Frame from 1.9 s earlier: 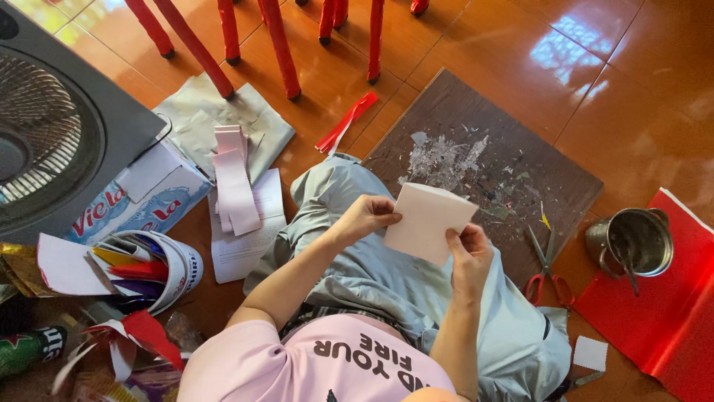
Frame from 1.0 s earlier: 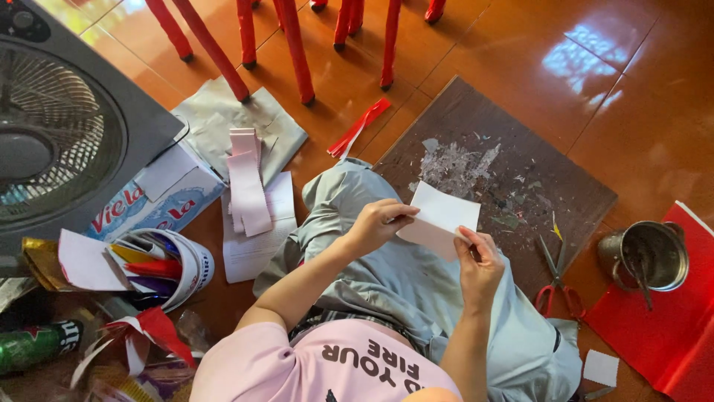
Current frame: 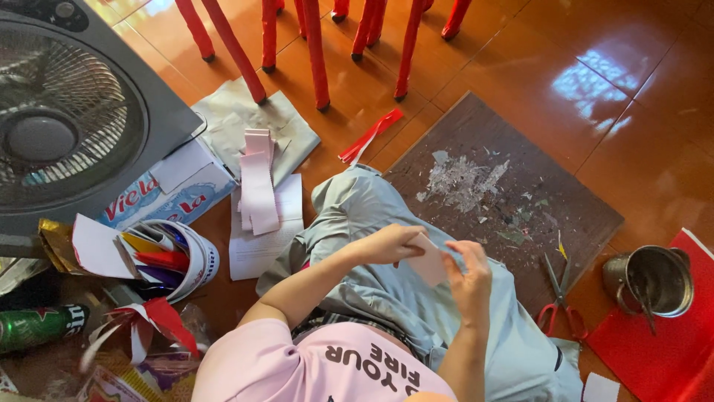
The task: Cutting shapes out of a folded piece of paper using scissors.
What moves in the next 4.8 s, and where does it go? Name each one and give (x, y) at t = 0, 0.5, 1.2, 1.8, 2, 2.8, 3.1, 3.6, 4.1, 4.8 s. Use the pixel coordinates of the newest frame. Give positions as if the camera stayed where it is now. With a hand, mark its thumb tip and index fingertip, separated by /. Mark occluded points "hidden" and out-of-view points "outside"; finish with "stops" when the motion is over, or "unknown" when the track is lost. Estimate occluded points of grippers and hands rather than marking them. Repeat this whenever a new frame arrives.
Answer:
pale pink folded paper sheet: (430, 259) (431, 269) (436, 253) (439, 250) (435, 264) (441, 280) stops
left hand: (422, 254)/(425, 245) (432, 257)/(429, 248) (422, 225)/(416, 230) (418, 244)/(423, 240) (414, 249)/(426, 251) (439, 279)/(438, 288) (436, 282)/(433, 294) (435, 271)/(432, 288) (438, 269)/(430, 286) (437, 276)/(427, 291)
right hand: (445, 253)/(450, 243) (437, 254)/(440, 251) (483, 259)/(478, 260) (462, 256)/(456, 255) (457, 273)/(455, 269) (465, 298)/(457, 292) (468, 289)/(458, 281) (448, 273)/(451, 272) (455, 268)/(455, 272) (444, 269)/(444, 277)

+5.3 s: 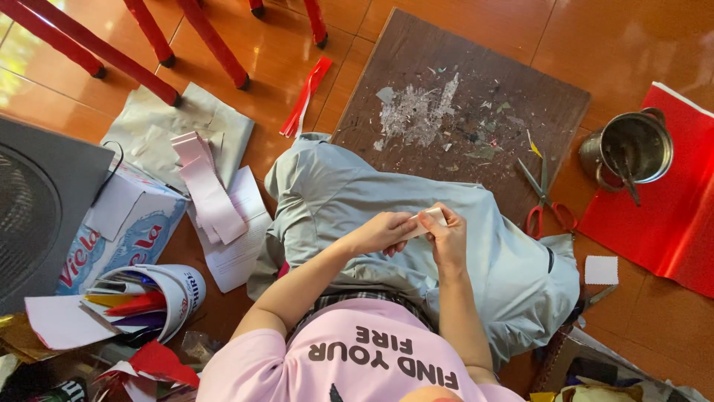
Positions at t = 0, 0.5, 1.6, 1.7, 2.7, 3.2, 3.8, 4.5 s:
pale pink folded paper sheet: (421, 224) (420, 225) (428, 223) (435, 220) (438, 217) (429, 217) (429, 212) (411, 186)
left hand: (417, 223)/(415, 238) (411, 222)/(405, 240) (404, 224)/(403, 238) (396, 218)/(403, 229) (396, 223)/(407, 221) (408, 214)/(402, 226) (402, 208)/(394, 216) (385, 188)/(384, 194)
right hand: (422, 212)/(425, 220) (423, 213)/(424, 220) (443, 209)/(447, 213) (455, 207)/(458, 212) (460, 205)/(463, 212) (450, 203)/(454, 209) (450, 202)/(449, 209) (494, 198)/(476, 199)

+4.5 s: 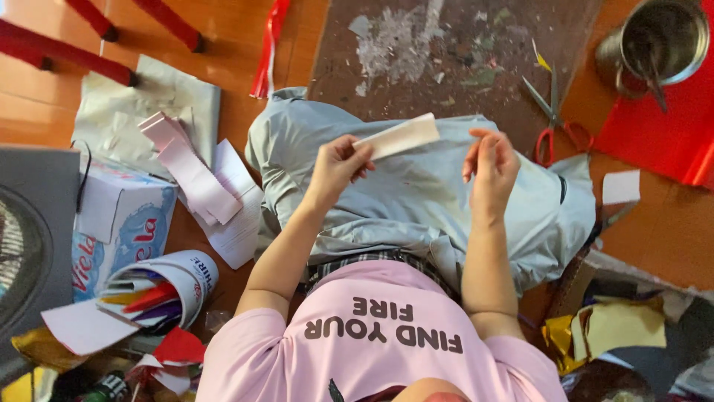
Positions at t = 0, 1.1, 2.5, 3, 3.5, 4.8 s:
pale pink folded paper sheet: (397, 138) (434, 132) (382, 137) (378, 129) (363, 127) (375, 137)
red-handled scissors: (556, 121) (556, 121) (565, 148) (522, 129) (413, 175) (407, 158)
left hand: (368, 147)/(370, 153) (377, 143)/(377, 162) (391, 143)/(399, 148) (384, 139)/(392, 134) (369, 150)/(385, 122) (379, 150)/(375, 130)
right hand: (488, 137)/(470, 141) (443, 143)/(447, 138) (554, 174)/(576, 139) (517, 147)/(531, 123) (419, 188)/(422, 167) (396, 163)/(392, 148)

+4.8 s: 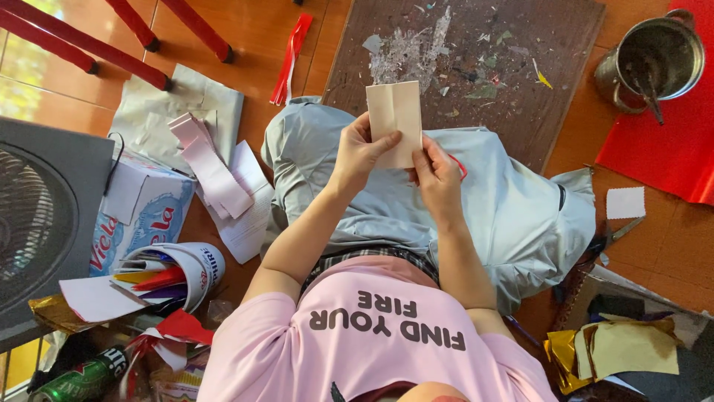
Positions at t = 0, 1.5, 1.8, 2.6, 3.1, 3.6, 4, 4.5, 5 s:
pale pink folded paper sheet: (395, 123) (416, 164) (412, 178) (409, 174) (369, 111) (339, 86) (337, 75) (361, 89) (364, 94)
red-handled scissors: (453, 163) (453, 163) (453, 163) (453, 163) (434, 146) (431, 127) (398, 166) (393, 156) (397, 157)
left hand: (398, 135)/(395, 117) (415, 177)/(418, 166) (415, 173)/(421, 189) (395, 189)/(394, 191) (381, 130)/(388, 130) (356, 107)/(361, 102) (359, 95)/(364, 89) (380, 110)/(383, 107) (384, 115)/(384, 111)
right hand: (414, 149)/(410, 135) (416, 164)/(419, 163) (417, 164)/(420, 171) (447, 154)/(431, 147) (438, 174)/(447, 150) (430, 160)/(435, 124) (398, 195)/(386, 178) (379, 176)/(381, 161) (386, 175)/(388, 171)

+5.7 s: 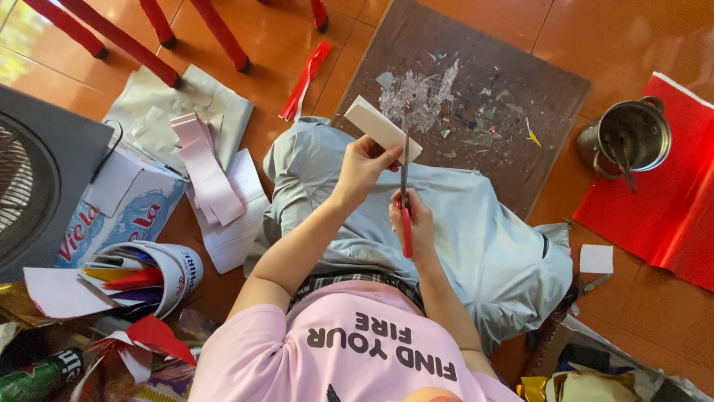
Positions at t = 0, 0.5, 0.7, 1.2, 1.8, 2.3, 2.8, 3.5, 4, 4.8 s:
pale pink folded paper sheet: (383, 130) (385, 135) (385, 135) (384, 139) (382, 145) (396, 171) (401, 170) (391, 165) stops
red-handled scissors: (404, 188) (405, 187) (405, 188) (404, 190) (402, 196) (420, 195) stops
left hand: (397, 147)/(398, 145) (399, 153)/(399, 152) (399, 154)/(400, 150) (398, 155)/(399, 153) (394, 157)/(397, 156) (408, 176)/(410, 178) (413, 175)/(416, 176) (413, 171)/(413, 177) (415, 171)/(415, 174) (420, 176)/(420, 183)
right hand: (391, 206)/(393, 202) (392, 204)/(395, 199) (394, 204)/(396, 199) (392, 207)/(395, 203) (390, 214)/(391, 210) (405, 206)/(400, 202) (407, 210)/(405, 190) (400, 209)/(400, 192) (406, 199)/(401, 196) (405, 203)/(414, 180)

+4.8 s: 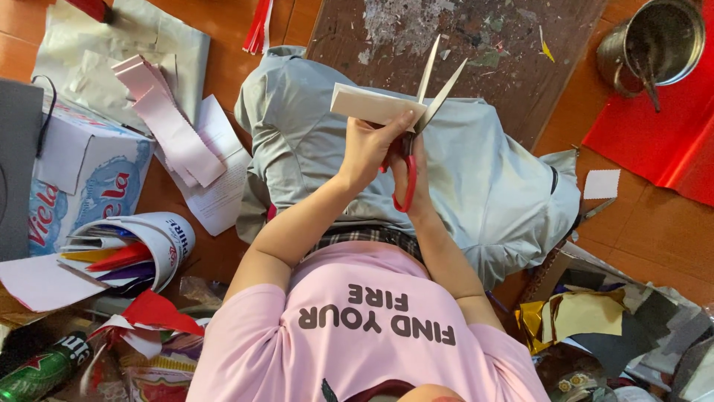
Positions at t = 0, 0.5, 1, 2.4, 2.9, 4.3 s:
pale pink folded paper sheet: (377, 106) (383, 81) (393, 75) (402, 89) (400, 94) (397, 97)
left hand: (408, 113)/(408, 121) (405, 109)/(409, 108) (407, 108)/(408, 111) (395, 126)/(389, 127) (388, 119)/(379, 117) (396, 86)/(395, 82)
right hand: (392, 146)/(402, 116) (386, 155)/(395, 125) (385, 169)/(385, 143) (388, 160)/(388, 159) (391, 161)/(390, 157) (387, 157)/(385, 151)

